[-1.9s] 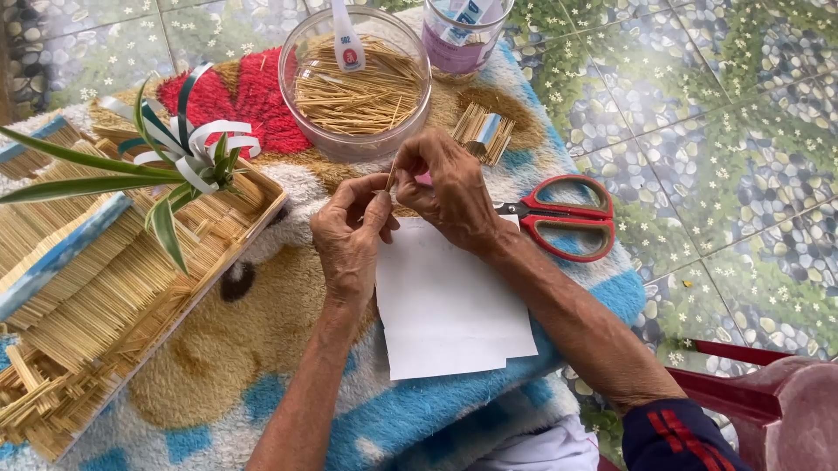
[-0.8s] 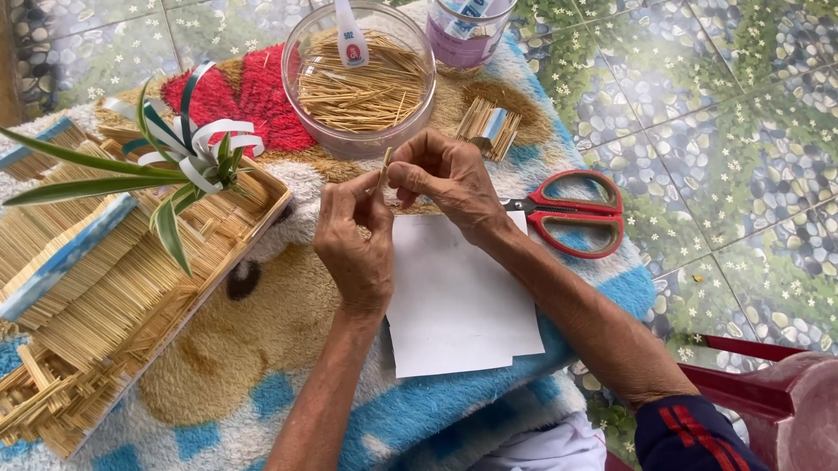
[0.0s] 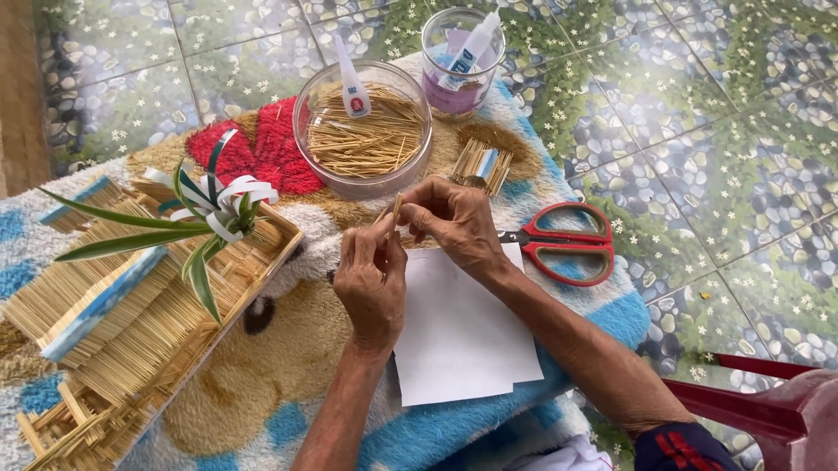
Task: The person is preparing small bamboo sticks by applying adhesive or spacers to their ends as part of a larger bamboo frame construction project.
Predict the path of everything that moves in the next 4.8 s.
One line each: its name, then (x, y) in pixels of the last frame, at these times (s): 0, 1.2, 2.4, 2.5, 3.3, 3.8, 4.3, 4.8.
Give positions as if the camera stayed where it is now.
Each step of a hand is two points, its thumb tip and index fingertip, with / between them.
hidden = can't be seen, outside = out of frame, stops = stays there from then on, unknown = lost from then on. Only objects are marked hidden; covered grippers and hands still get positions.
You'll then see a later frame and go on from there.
small pink block: (423, 220) (423, 220) (423, 220) (423, 220) (423, 220) (424, 210) (397, 211) (393, 212)
left hand: (395, 231)/(392, 216) (406, 230)/(407, 225) (409, 230)/(402, 207) (409, 230)/(402, 207) (397, 225)/(402, 212) (381, 222)/(386, 221) (394, 227)/(387, 210) (393, 227)/(389, 212)
right hand: (396, 210)/(398, 203) (407, 210)/(403, 210) (410, 210)/(409, 205) (410, 210)/(409, 207) (418, 192)/(409, 190) (416, 222)/(418, 192) (398, 219)/(385, 203) (397, 213)/(376, 206)

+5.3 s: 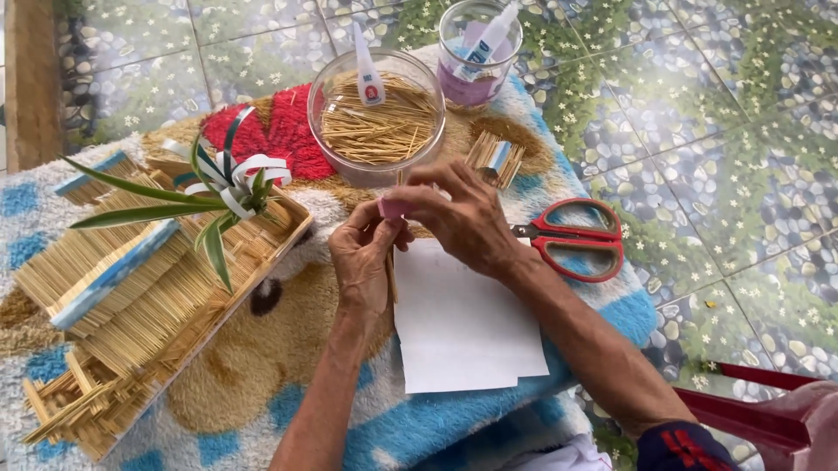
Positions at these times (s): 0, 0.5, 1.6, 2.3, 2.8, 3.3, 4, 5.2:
small bundle of thin bamboo sticks: (398, 184) (403, 195) (395, 193) (400, 199) (398, 191) (398, 198) (398, 200) (385, 203)
small pink block: (398, 207) (433, 185) (433, 186) (406, 193) (399, 205) (413, 192) stops
right hand: (404, 213)/(387, 196) (425, 198)/(422, 164) (435, 196)/(433, 176) (418, 197)/(403, 188) (410, 216)/(396, 203) (419, 202)/(401, 187) (425, 199)/(411, 182) (413, 200)/(416, 195)

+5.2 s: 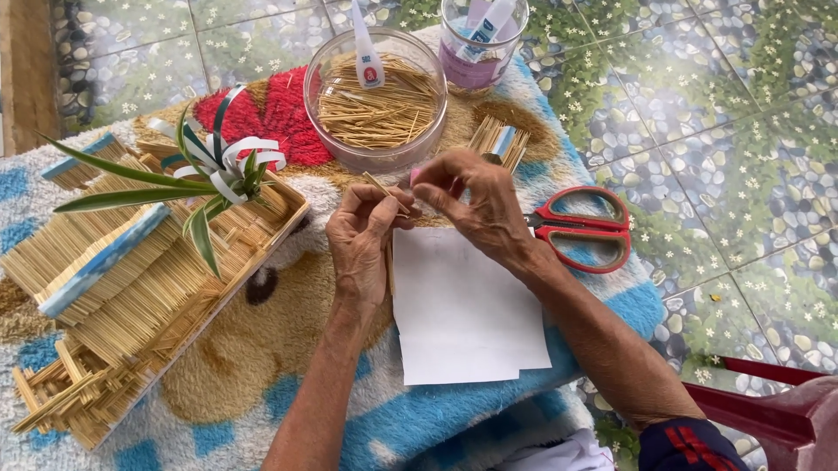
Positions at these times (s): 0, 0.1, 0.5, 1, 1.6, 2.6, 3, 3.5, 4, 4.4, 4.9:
small bundle of thin bamboo sticks: (384, 190) (390, 186) (394, 184) (397, 184) (411, 190) (415, 194) (423, 189) (400, 198) (398, 193) (414, 194) (420, 193)
small pink block: (418, 177) (436, 179) (438, 175) (443, 165) hidden hidden (425, 174) stops
left hand: (397, 194)/(395, 192) (402, 198)/(398, 195) (409, 202)/(396, 181) (411, 204)/(399, 182) (419, 206)/(409, 185) (417, 206)/(413, 188) (417, 201)/(418, 189) (405, 193)/(405, 195) (409, 197)/(406, 198) (424, 205)/(418, 204) (427, 207)/(423, 203)
right hand: (413, 186)/(416, 181) (430, 185)/(432, 168) (443, 189)/(435, 166) (448, 178)/(440, 153) (415, 187)/(419, 187) (422, 195)/(423, 193) (442, 172)/(438, 169) (418, 195)/(428, 192) (411, 197)/(419, 190) (414, 195)/(419, 191) (422, 195)/(424, 194)

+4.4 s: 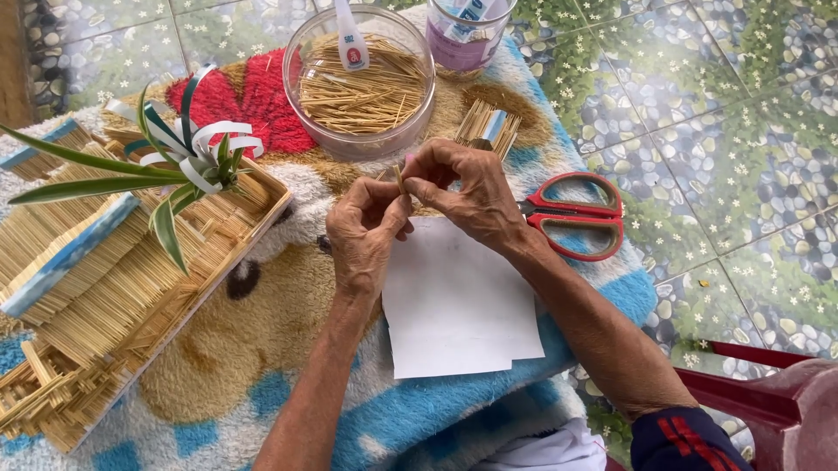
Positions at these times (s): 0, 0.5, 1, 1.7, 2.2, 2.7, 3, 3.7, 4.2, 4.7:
left hand: (410, 194)/(405, 192) (413, 196)/(409, 192) (415, 197)/(410, 193) (412, 192)/(412, 188) (385, 181)/(389, 183) (388, 182)/(392, 187) (389, 186)/(396, 177) (388, 194)/(396, 186) stops
right hand: (400, 183)/(405, 179) (408, 184)/(410, 182) (415, 183)/(413, 180) (416, 173)/(409, 171) (409, 172)/(408, 166) (406, 172)/(409, 166) (411, 165)/(412, 162) (406, 167)/(410, 162) (407, 171)/(409, 168) (409, 176)/(408, 172)

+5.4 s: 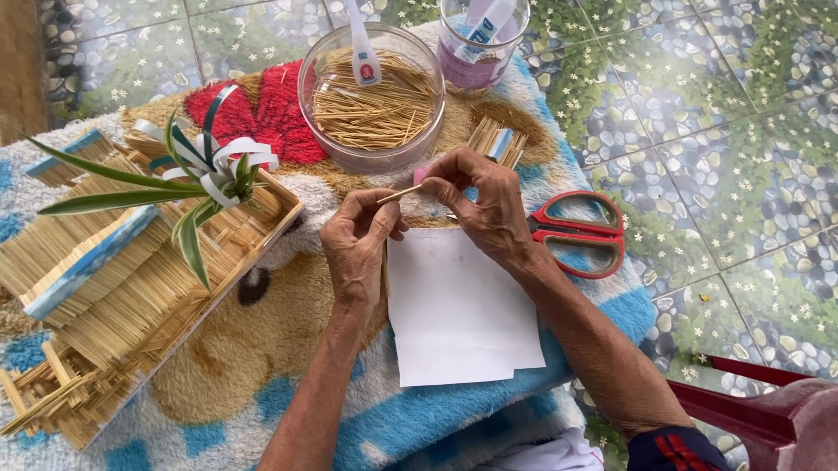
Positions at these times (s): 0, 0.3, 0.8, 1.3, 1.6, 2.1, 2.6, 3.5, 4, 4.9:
small bundle of thin bamboo sticks: (399, 194) (393, 190) (416, 194) (405, 179) (407, 181) (410, 192) (401, 190) (403, 190) (405, 190) (415, 192)
left hand: (396, 203)/(397, 196) (389, 196)/(393, 192) (406, 206)/(412, 208) (404, 205)/(402, 209) (407, 205)/(405, 209) (405, 208)/(403, 215) (398, 211)/(397, 218) (405, 208)/(402, 218) (401, 212)/(398, 220) (420, 211)/(413, 221)
right hand: (419, 181)/(425, 180) (420, 184)/(420, 183) (432, 173)/(426, 170) (408, 198)/(415, 194) (406, 198)/(412, 197) (407, 202)/(413, 204) (405, 205)/(406, 203) (406, 207)/(406, 200) (410, 203)/(416, 206) (420, 206)/(425, 205)

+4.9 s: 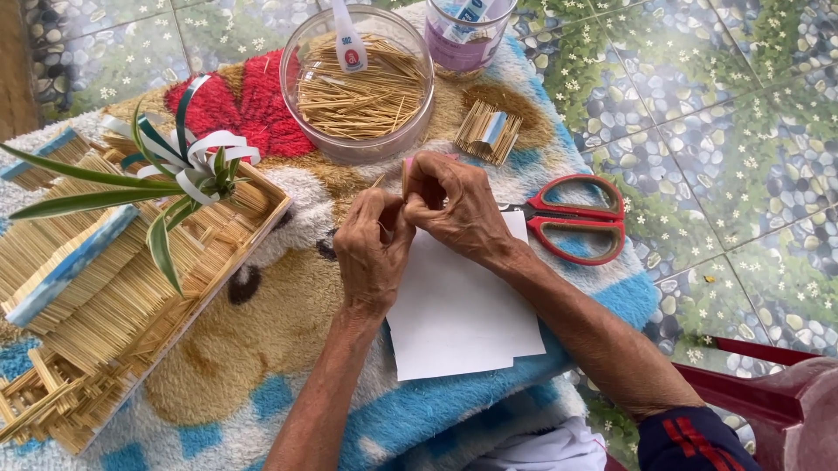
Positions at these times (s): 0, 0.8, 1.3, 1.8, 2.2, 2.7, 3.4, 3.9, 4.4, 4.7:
small bundle of thin bamboo sticks: (405, 182) (390, 177) (390, 177) (395, 178) (403, 173) (396, 186) (400, 188) (400, 188) (405, 183) (379, 184)
left hand: (410, 202)/(403, 212) (395, 200)/(390, 208) (396, 204)/(390, 211) (399, 204)/(394, 209) (402, 204)/(403, 202) (399, 201)/(398, 200) (390, 209)/(398, 202) (394, 202)/(393, 203) (407, 200)/(400, 194) (380, 187)/(381, 189)
right hand: (410, 197)/(415, 195) (399, 189)/(404, 194) (396, 195)/(399, 195) (403, 191)/(403, 188) (405, 174)/(406, 177) (390, 184)/(392, 180) (395, 180)/(397, 180) (390, 187)/(392, 183) (400, 174)/(404, 170) (393, 192)/(402, 192)

